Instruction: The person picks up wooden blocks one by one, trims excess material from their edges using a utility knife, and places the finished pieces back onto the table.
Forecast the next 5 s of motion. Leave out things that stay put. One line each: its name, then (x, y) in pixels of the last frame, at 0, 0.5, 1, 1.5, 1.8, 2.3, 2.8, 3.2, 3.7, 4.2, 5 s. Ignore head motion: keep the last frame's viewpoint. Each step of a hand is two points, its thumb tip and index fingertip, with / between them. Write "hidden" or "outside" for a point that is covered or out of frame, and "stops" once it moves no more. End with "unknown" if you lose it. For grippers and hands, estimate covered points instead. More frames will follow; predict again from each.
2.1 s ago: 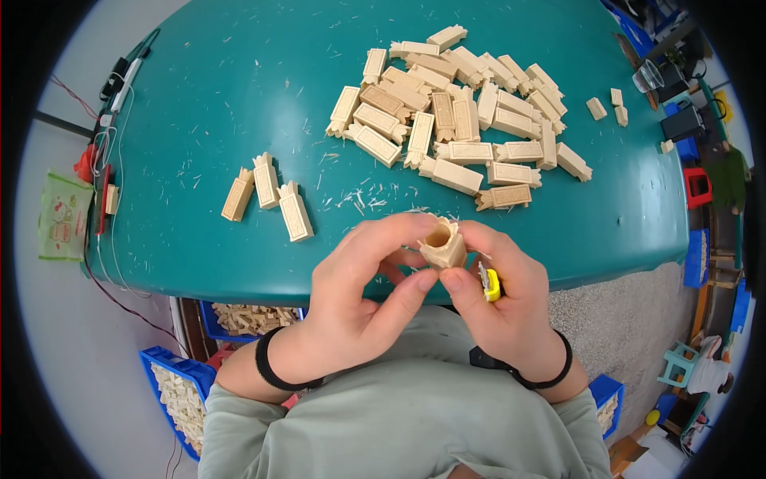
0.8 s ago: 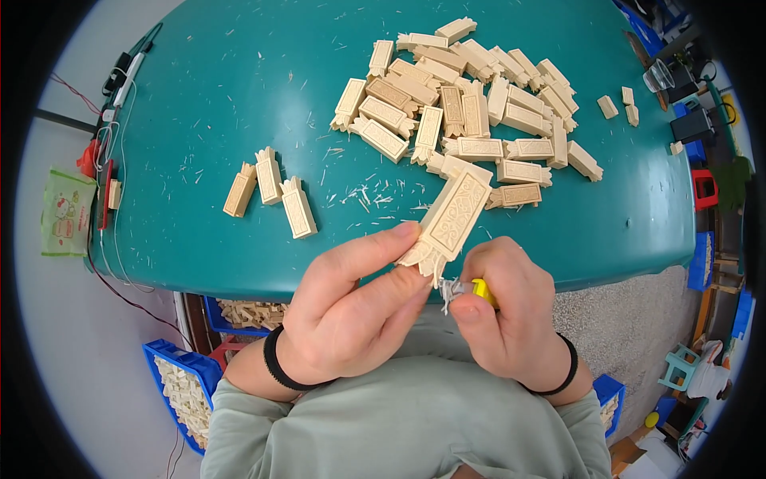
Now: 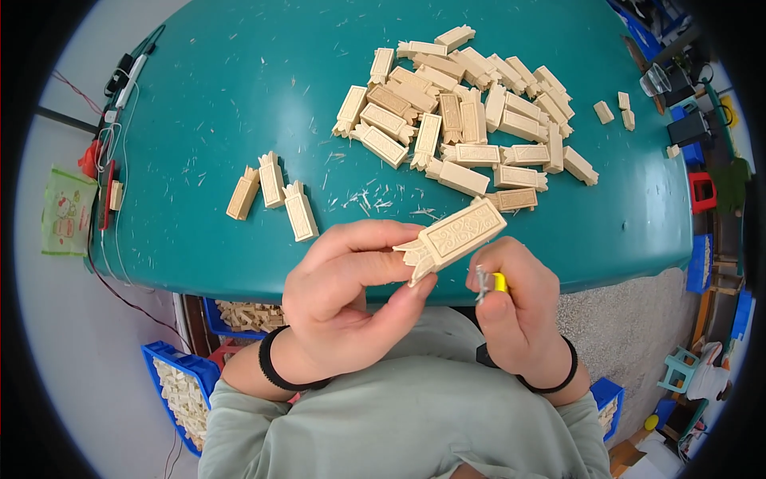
yellow utility knife: (497, 283) (520, 265) (475, 286) (472, 290) (475, 275) (474, 295) (473, 291) (489, 241) (470, 282) (464, 305) (491, 250)
carved beige block: (455, 236) (442, 234) (401, 261) (394, 273) (422, 316) (399, 278) (398, 289) (423, 333) (378, 279) (392, 289) (398, 326)
left hand: (421, 285)/(415, 262) (395, 259)/(394, 222) (415, 285)/(410, 234) (416, 290)/(387, 245) (427, 316)/(413, 278) (421, 303)/(399, 249) (420, 311)/(405, 264) (430, 346)/(427, 302) (415, 325)/(387, 251) (415, 328)/(395, 265) (409, 365)/(409, 310)
right hand: (459, 306)/(480, 282) (466, 259)/(481, 236) (440, 304)/(460, 280) (431, 306)/(463, 289) (437, 291)/(471, 281) (433, 314)/(468, 298) (432, 310)/(472, 290) (452, 261)/(484, 261) (445, 294)/(461, 285) (425, 329)/(456, 305) (458, 255)/(481, 255)

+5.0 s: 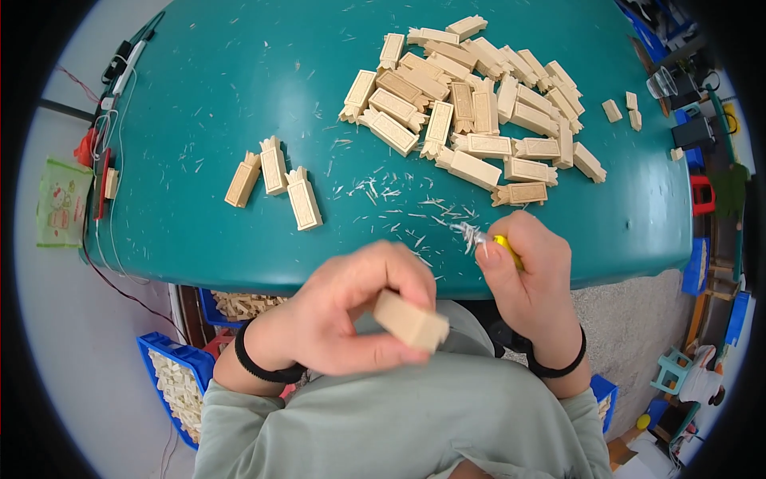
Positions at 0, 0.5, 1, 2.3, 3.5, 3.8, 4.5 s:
yellow utility knife: (503, 244) (460, 262) (469, 266) (502, 280) (465, 347) (473, 326) (466, 275)
carved beige block: (410, 321) (398, 270) (413, 268) (397, 252) (365, 330) (378, 323) (446, 212)
left hand: (421, 362)/(422, 305) (405, 280)/(401, 249) (401, 272)/(412, 262) (396, 280)/(361, 213) (361, 355)/(355, 277) (383, 351)/(382, 283) (395, 264)/(394, 240)
right hand: (470, 248)/(492, 249) (458, 267)/(462, 286) (448, 275)/(471, 287) (449, 284)/(452, 238) (406, 325)/(393, 288) (403, 310)/(406, 291) (439, 294)/(459, 274)

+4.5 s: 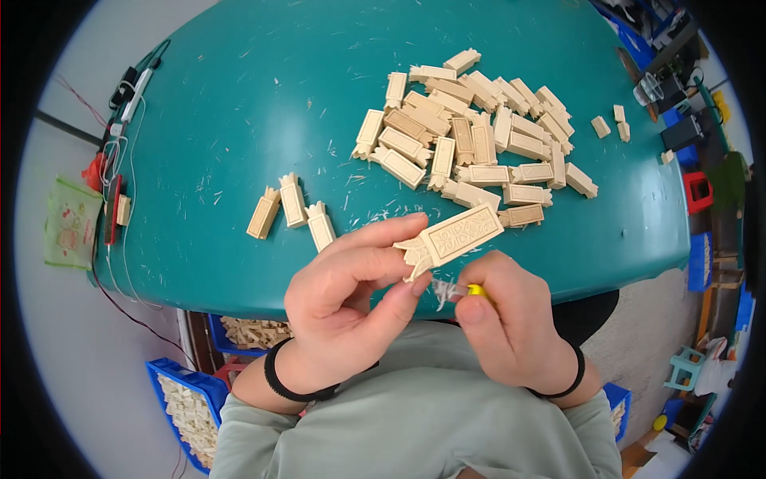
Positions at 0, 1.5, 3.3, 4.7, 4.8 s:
yellow utility knife: (474, 291) (499, 268) (460, 271) (508, 280) (504, 288)
carved beige block: (454, 238) (464, 218) hidden hidden hidden
carved beige block: (472, 195) (472, 195) (472, 195) (444, 263) (435, 262)
left hand: (412, 285)/(411, 265) (439, 269)/(436, 254) (203, 276)/(201, 258) (459, 289)/(454, 231) (456, 295)/(443, 233)
right hand: (451, 309)/(468, 291) (472, 281)/(489, 270) (461, 276)/(463, 276) (488, 297)/(497, 287) (480, 304)/(492, 292)

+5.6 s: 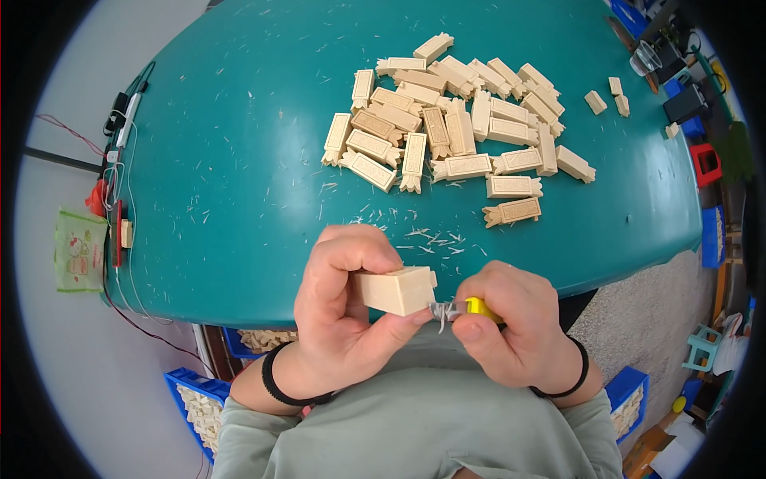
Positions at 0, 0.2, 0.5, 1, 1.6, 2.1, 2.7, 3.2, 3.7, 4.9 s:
yellow utility knife: (478, 307) (480, 302) (499, 257) (478, 282) (471, 305) (472, 306) (476, 297) (486, 270) (501, 274) (501, 284)
carved beige block: (396, 291) (403, 296) (429, 338) (384, 295) (390, 292) (392, 297) (400, 310) (422, 311) (399, 267) (425, 266)
left hand: (431, 315)/(391, 264) (437, 323)/(402, 273) (448, 370)/(436, 313) (428, 325)/(399, 249) (416, 312)/(383, 266) (421, 316)/(384, 268) (432, 352)/(412, 307) (437, 355)/(434, 294) (411, 299)/(396, 244) (419, 298)/(393, 240)
right hand: (443, 330)/(466, 307) (447, 321)/(472, 301) (467, 278)/(487, 269) (463, 296)/(468, 288) (435, 326)/(462, 305) (434, 327)/(466, 306) (441, 309)/(475, 290) (467, 283)/(482, 283) (467, 295)/(481, 282) (452, 299)/(459, 262)

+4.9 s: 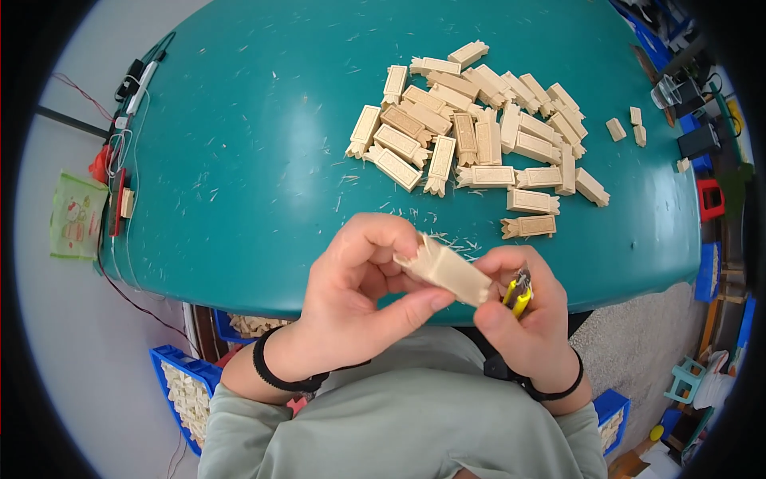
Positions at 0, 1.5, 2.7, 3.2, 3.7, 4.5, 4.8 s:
yellow utility knife: (518, 295) (544, 311) (532, 317) (480, 310) (483, 310) (488, 297) (500, 283)
carved beige block: (449, 271) (468, 269) (456, 282) (469, 250) (472, 244) (448, 237) (322, 243)
left hand: (441, 302)/(424, 242) (424, 297)/(434, 269) (419, 307)/(432, 284) (423, 304)/(426, 279) (427, 308)/(433, 282) (411, 290)/(406, 269) (317, 224)/(308, 216)
right hand: (471, 306)/(480, 269) (484, 303)/(512, 269) (472, 305)/(502, 268) (448, 326)/(467, 303) (450, 325)/(473, 306) (453, 308)/(476, 297) (480, 295)/(489, 291)

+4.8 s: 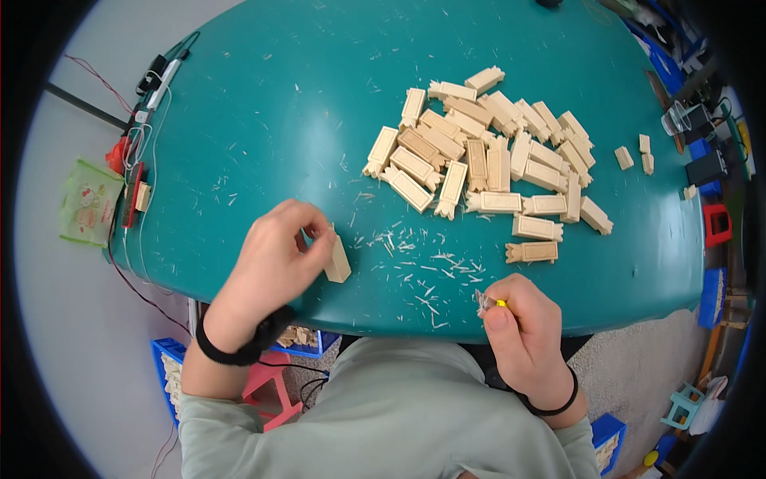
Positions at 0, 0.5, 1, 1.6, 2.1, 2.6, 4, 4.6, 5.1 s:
yellow utility knife: (499, 304) (514, 299) (493, 319) (496, 328) (484, 322) (484, 328) (486, 330) (489, 314) (479, 330)
carved beige block: (335, 257) (329, 250) (324, 242) stops
carved beige block: (408, 189) (405, 197) (427, 303) (431, 297) (417, 298) (422, 309) (417, 323) (415, 321) (415, 313)
left hand: (331, 238)/(322, 230) (401, 218)/(415, 195) (441, 328)/(441, 272) (441, 325)/(453, 275) (433, 322)/(413, 279) (435, 329)/(415, 291) (434, 351)/(427, 306) (439, 360)/(440, 289) (432, 343)/(425, 283)
right hand: (479, 315)/(488, 311) (496, 307)/(499, 307) (467, 335)/(478, 321) (451, 339)/(471, 306) (449, 332)/(470, 320) (448, 336)/(473, 328) (447, 341)/(481, 332) (455, 328)/(472, 318) (445, 346)/(470, 332)

